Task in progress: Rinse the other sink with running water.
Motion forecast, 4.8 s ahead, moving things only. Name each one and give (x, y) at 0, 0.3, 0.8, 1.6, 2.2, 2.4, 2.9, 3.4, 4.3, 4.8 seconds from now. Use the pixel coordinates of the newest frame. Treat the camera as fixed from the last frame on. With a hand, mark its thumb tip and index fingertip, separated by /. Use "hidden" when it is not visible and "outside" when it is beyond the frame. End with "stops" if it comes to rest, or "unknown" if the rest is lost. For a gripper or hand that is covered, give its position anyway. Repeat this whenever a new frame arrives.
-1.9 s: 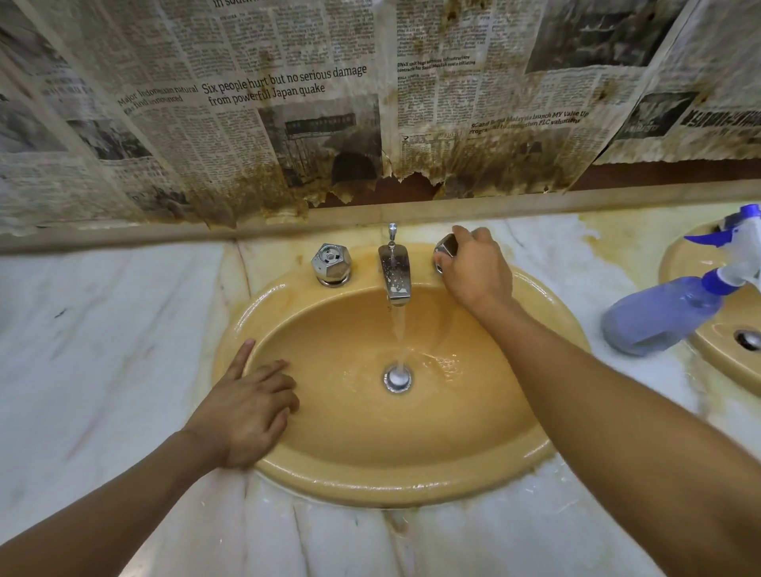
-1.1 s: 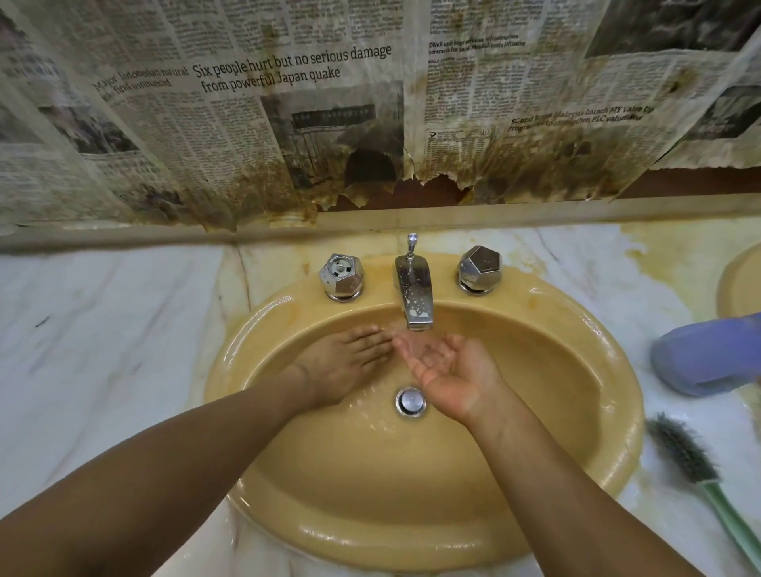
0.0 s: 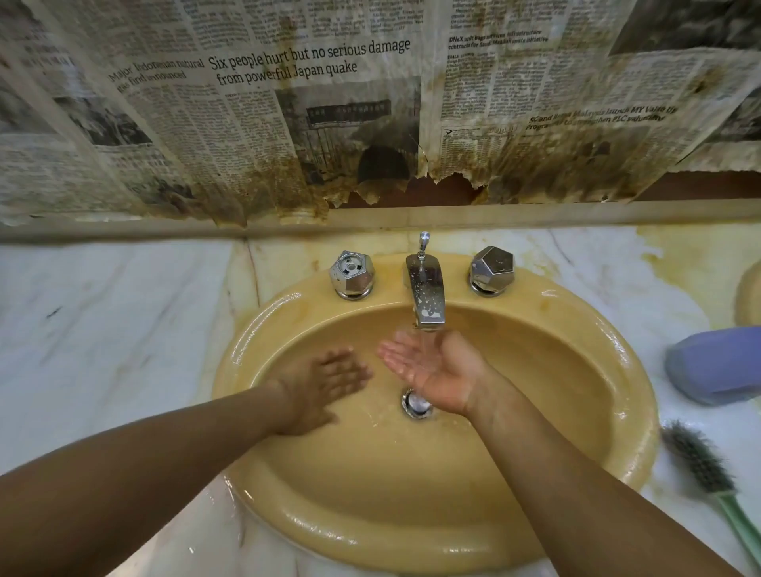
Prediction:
left hand: (345, 414)/(369, 384) (311, 435)/(332, 398) (328, 432)/(349, 398) (414, 501)/(420, 474) (462, 501)/(460, 476) (372, 472)/(376, 440) (454, 509)/(463, 491) (402, 477)/(397, 433) (383, 391)/(388, 391) (438, 330)/(469, 343)
right hand: (407, 338)/(385, 342) (425, 343)/(391, 352) (408, 338)/(382, 354) (439, 365)/(432, 389) (460, 414)/(466, 440) (446, 344)/(428, 365) (509, 418)/(521, 445) (436, 342)/(416, 350) (495, 390)/(483, 399) (544, 383)/(513, 391)

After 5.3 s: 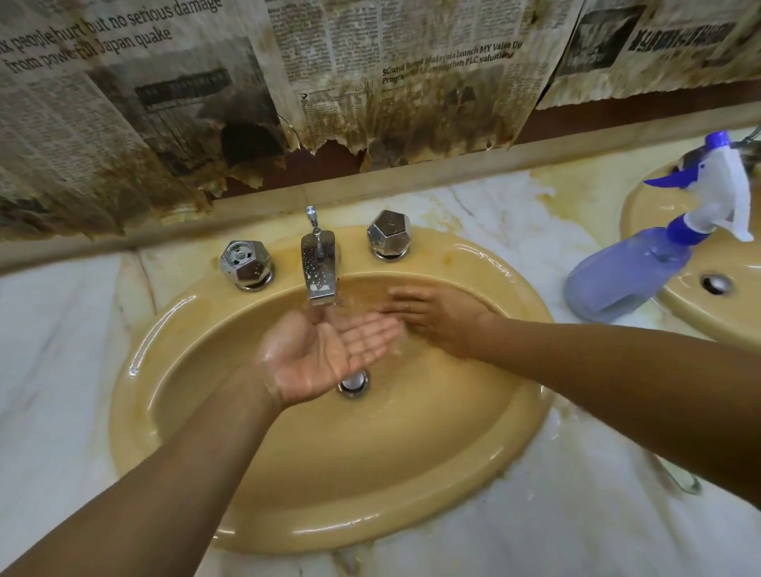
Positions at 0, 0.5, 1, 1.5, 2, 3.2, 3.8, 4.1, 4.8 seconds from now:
left hand: (327, 307)/(376, 321) (297, 299)/(331, 289) (306, 312)/(341, 317) (313, 295)/(362, 311) (343, 342)/(386, 360) (400, 353)/(434, 377) (340, 320)/(368, 335) (422, 367)/(455, 397) (369, 346)/(400, 375)
right hand: (420, 343)/(393, 324) (429, 331)/(392, 306) (416, 309)/(376, 288) (452, 382)/(437, 333) (423, 395)/(410, 350) (440, 390)/(415, 346) (422, 444)/(429, 417) (447, 384)/(446, 381) (343, 486)/(351, 464)

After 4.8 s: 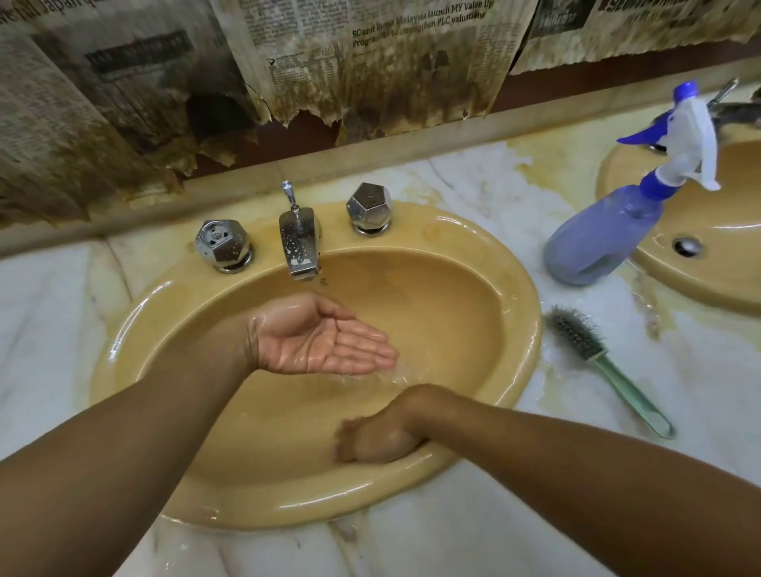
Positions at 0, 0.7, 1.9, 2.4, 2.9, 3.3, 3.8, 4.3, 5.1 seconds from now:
left hand: (355, 320)/(388, 347) (315, 308)/(350, 311) (256, 239)/(236, 217) (233, 289)/(197, 235) (235, 308)/(198, 241) (249, 301)/(207, 229) (199, 324)/(177, 269) (247, 223)/(228, 212) (209, 288)/(192, 247)
right hand: (337, 459)/(344, 440) (413, 312)/(399, 312) (318, 220)/(301, 234) (352, 220)/(328, 230) (360, 276)/(335, 281) (241, 139)/(250, 177) (321, 292)/(293, 303) (248, 168)/(230, 199) (332, 273)/(312, 281)

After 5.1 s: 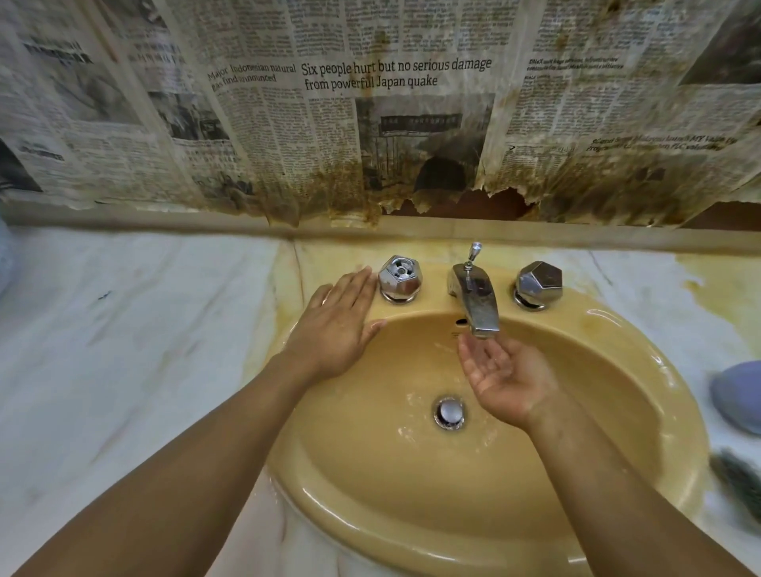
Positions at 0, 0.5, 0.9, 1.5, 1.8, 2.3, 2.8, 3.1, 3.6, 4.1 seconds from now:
left hand: (382, 314)/(370, 272) (323, 365)/(296, 315) (336, 360)/(308, 290) (304, 396)/(289, 342) (357, 335)/(351, 278) (347, 362)/(352, 307) (341, 360)/(324, 294) (303, 415)/(274, 356) (310, 416)/(289, 355) (312, 388)/(297, 328)
right hand: (492, 335)/(474, 338) (411, 330)/(381, 345) (456, 346)/(434, 343) (497, 356)/(474, 352) (393, 320)/(367, 322) (482, 353)/(461, 348) (365, 343)/(343, 368) (495, 355)/(470, 352) (344, 385)/(332, 409) (485, 348)/(462, 341)

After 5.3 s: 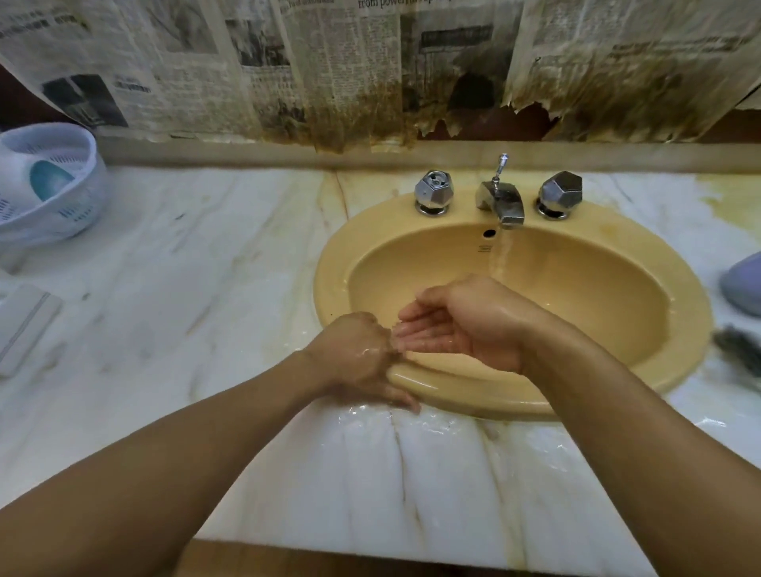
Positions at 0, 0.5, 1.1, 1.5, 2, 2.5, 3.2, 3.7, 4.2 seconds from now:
left hand: (418, 404)/(407, 356) (376, 308)/(369, 306) (457, 414)/(412, 375) (426, 408)/(410, 357) (450, 417)/(414, 366) (610, 422)/(566, 401) (409, 406)/(399, 351) (604, 426)/(533, 398) (587, 427)/(529, 396)
right hand: (420, 297)/(405, 322) (527, 263)/(496, 260) (463, 302)/(455, 339) (529, 268)/(506, 292) (504, 271)/(481, 278) (643, 313)/(640, 344) (511, 252)/(486, 249) (596, 303)/(581, 338) (644, 266)/(629, 298)

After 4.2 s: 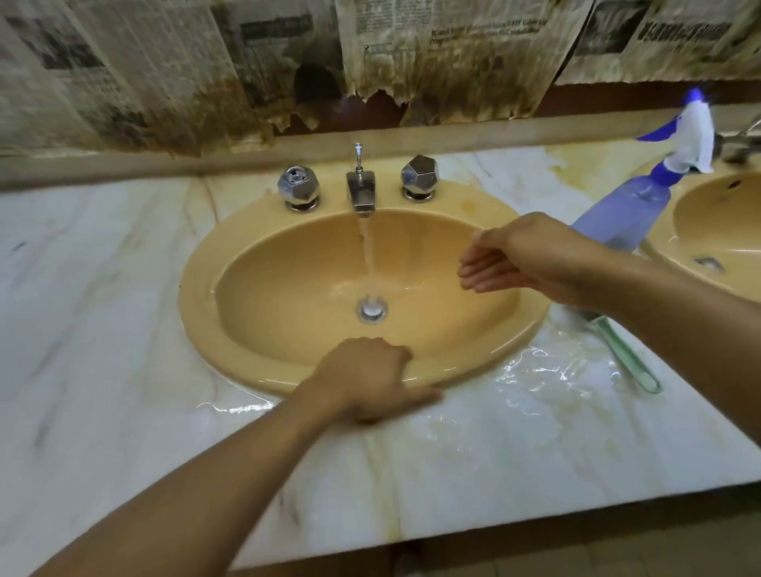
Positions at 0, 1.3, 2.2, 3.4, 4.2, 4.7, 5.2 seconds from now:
left hand: (444, 394)/(404, 374) (555, 292)/(492, 274) (279, 404)/(281, 354) (540, 327)/(501, 321) (368, 227)/(383, 230) (479, 202)/(512, 223) (363, 227)/(386, 232)
right hand: (471, 237)/(466, 268) (554, 207)/(543, 240) (383, 226)/(358, 228) (512, 239)/(502, 275) (535, 234)/(504, 246) (477, 274)/(506, 233) (518, 275)/(545, 237)

